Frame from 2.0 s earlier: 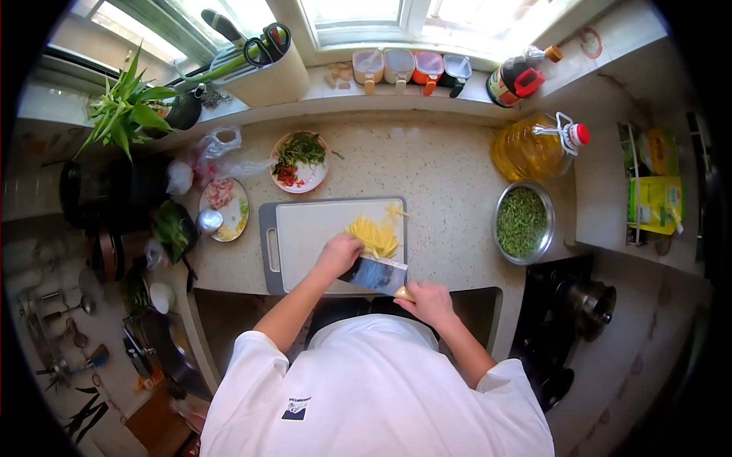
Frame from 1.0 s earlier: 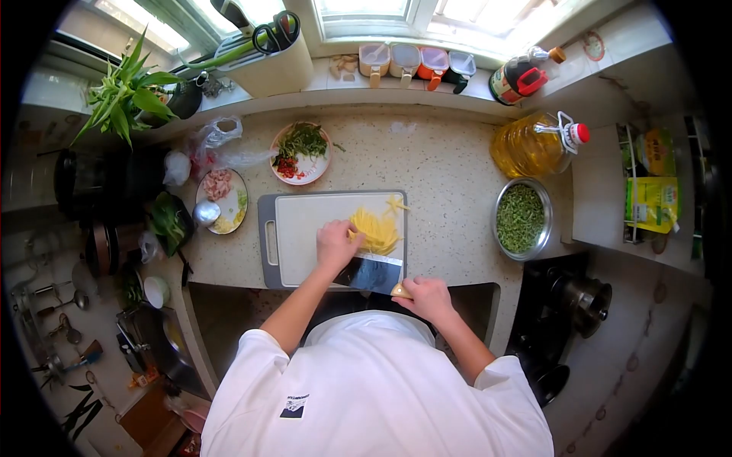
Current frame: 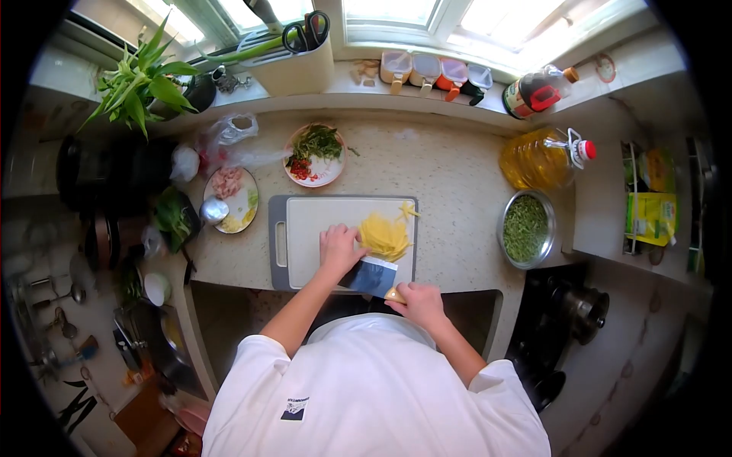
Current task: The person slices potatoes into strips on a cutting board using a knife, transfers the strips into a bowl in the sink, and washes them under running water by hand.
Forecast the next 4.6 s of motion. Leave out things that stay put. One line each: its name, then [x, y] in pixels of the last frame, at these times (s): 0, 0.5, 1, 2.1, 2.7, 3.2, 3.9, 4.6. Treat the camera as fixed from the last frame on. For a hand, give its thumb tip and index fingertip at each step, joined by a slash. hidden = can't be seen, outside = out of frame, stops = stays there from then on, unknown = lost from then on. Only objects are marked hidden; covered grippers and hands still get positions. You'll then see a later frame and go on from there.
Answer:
cleaver with wooden handle: [373, 278] [429, 258] [448, 258] [434, 258] [424, 258] [423, 257] [409, 257] [390, 248]
left hand: [366, 247]/[357, 240] [349, 224]/[343, 210] [413, 216]/[412, 206] [398, 250]/[394, 218] [396, 236]/[397, 225] [372, 241]/[360, 216] [389, 241]/[377, 216] [388, 245]/[379, 220]
right hand: [390, 303]/[404, 295] [430, 296]/[432, 296] [445, 292]/[443, 296] [427, 290]/[421, 299] [420, 291]/[416, 299] [420, 287]/[415, 296] [406, 287]/[399, 297] [383, 279]/[377, 289]

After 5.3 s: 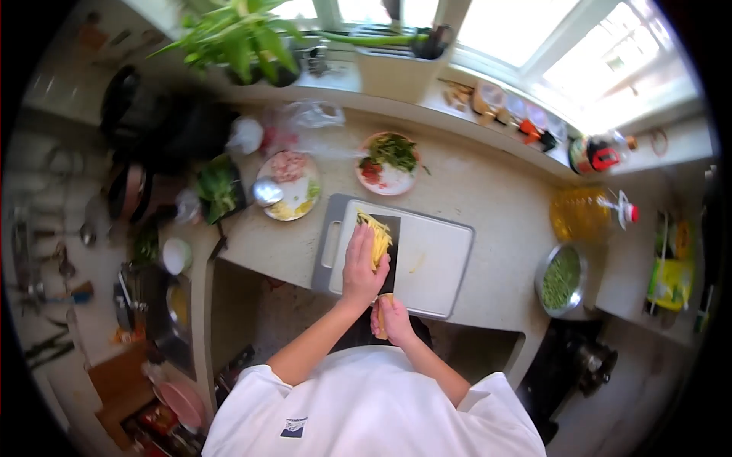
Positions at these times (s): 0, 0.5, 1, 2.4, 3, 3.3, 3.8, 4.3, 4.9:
cleaver with wooden handle: [390, 257] [259, 287] [172, 328] [161, 310] [160, 310] [160, 311] [161, 310] [159, 311] [193, 301]
bunch of yellow potato strips: [377, 239] [257, 270] [179, 314] [178, 308] stops
left hand: [385, 257]/[371, 230] [242, 295]/[217, 282] [164, 328]/[150, 323] [170, 319]/[161, 308] [176, 326]/[166, 315] [164, 323]/[155, 310] [168, 327]/[161, 318] [173, 327]/[170, 321] [165, 325]/[171, 318]
right hand: [381, 297]/[377, 309] [274, 325]/[279, 338] [185, 346]/[192, 356] [167, 321]/[173, 328] [166, 321]/[173, 327] [167, 322]/[173, 328] [167, 322]/[174, 329] [167, 324]/[173, 331] [196, 335]/[202, 341]

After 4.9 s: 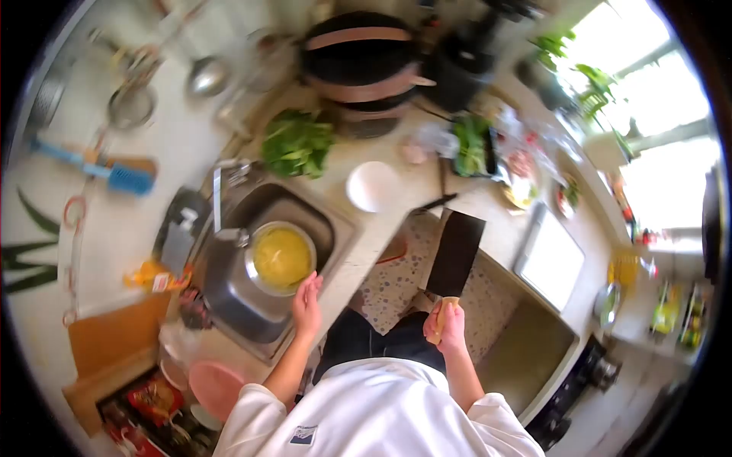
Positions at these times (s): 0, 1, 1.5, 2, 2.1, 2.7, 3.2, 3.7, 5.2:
cleaver with wooden handle: [454, 256] [567, 341] [583, 308] [589, 299] [591, 297] [591, 292] [591, 288] [571, 266] [550, 255]
single potato strip: [562, 265] [562, 265] [562, 265] [565, 266] [564, 266] [559, 268] [557, 268] [554, 270] [283, 281]
left hand: [309, 283]/[315, 273] [562, 290]/[556, 282] [568, 273]/[564, 266] [568, 269]/[564, 266] [569, 269]/[564, 266] [563, 272]/[559, 268] [562, 272]/[557, 267] [560, 273]/[556, 271] [282, 287]/[282, 283]
right hand: [449, 301]/[437, 311] [559, 361]/[552, 363] [579, 325]/[574, 327] [587, 315]/[581, 317] [590, 313]/[584, 316] [592, 311]/[587, 316] [593, 307]/[588, 314] [579, 295]/[577, 295] [297, 242]/[291, 221]

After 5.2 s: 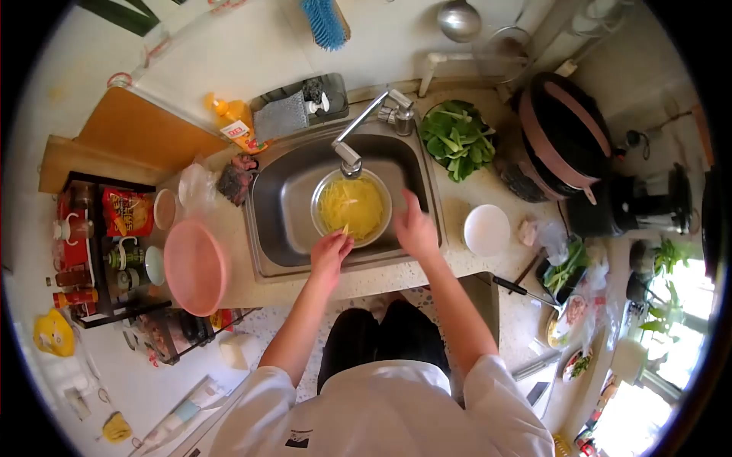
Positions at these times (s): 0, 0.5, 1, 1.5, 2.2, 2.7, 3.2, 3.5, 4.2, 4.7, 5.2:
left hand: [342, 236]/[344, 232] [347, 189]/[349, 186] [335, 204]/[336, 199] [347, 194]/[342, 188] [345, 215]/[345, 188] [334, 209]/[336, 191] [343, 209]/[337, 195] [338, 208]/[336, 189] stops
right hand: [396, 215]/[407, 194] [371, 132]/[384, 114] [357, 204]/[370, 196] [348, 207]/[366, 194] [350, 225]/[356, 198] [361, 224]/[367, 199] [356, 213]/[364, 202] [355, 208]/[358, 182] [344, 200]/[352, 189] [355, 232]/[354, 207] [365, 222]/[365, 210]

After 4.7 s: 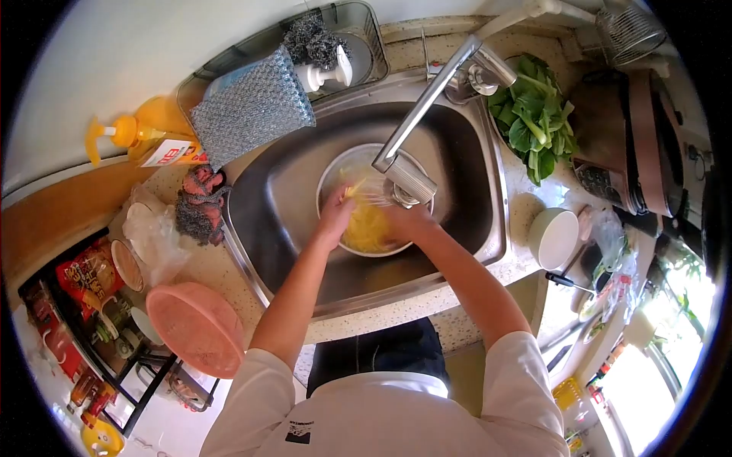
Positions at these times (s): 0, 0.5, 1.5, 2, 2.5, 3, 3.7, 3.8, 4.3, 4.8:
bunch of yellow potato strips: [367, 218] [370, 219] [372, 217] [363, 218] [362, 217] [364, 217] [356, 214] stops
left hand: [354, 202]/[350, 183] [352, 203]/[347, 180] [363, 210]/[351, 188] [343, 213]/[338, 195] [336, 217]/[333, 196] [340, 214]/[335, 188] [321, 227]/[310, 208] [333, 231]/[329, 217] [336, 226]/[338, 219] [337, 222]/[340, 220]
right hand: [384, 233]/[376, 198] [394, 214]/[390, 196] [385, 223]/[377, 188] [364, 233]/[357, 185] [362, 237]/[363, 203] [359, 236]/[362, 202] [358, 234]/[362, 206] [358, 233]/[363, 212] [356, 231]/[343, 181] [359, 234]/[350, 190]

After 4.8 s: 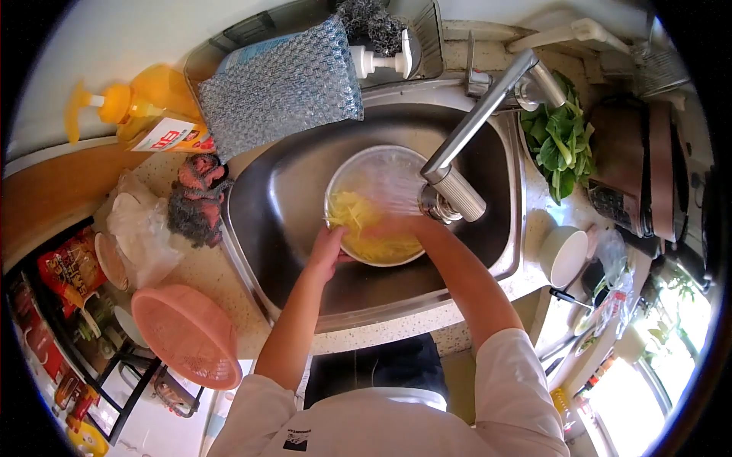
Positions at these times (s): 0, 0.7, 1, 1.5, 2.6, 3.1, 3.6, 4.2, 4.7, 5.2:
bunch of yellow potato strips: [361, 221] [365, 223] [363, 221] [361, 223] [358, 224] [354, 230] [352, 234] [351, 228] [358, 207] [368, 193]
round steel bowl: [383, 206] [388, 203] [388, 203] [384, 204] [376, 209] [368, 213] [369, 216] [371, 210] [372, 195] [377, 194]
left hand: [345, 227]/[346, 224] [348, 227]/[345, 214] [350, 229]/[344, 212] [346, 228]/[338, 209] [338, 233]/[340, 223] [335, 243]/[329, 227] [333, 244]/[327, 233] [330, 242]/[328, 225] [329, 215]/[331, 206] [378, 217]/[372, 178]
right hand: [367, 241]/[360, 194] [369, 236]/[366, 189] [364, 236]/[361, 191] [362, 234]/[363, 189] [354, 241]/[346, 192] [351, 248]/[339, 202] [352, 251]/[333, 214] [348, 244]/[336, 203] [359, 217]/[353, 169] [415, 172]/[410, 155]

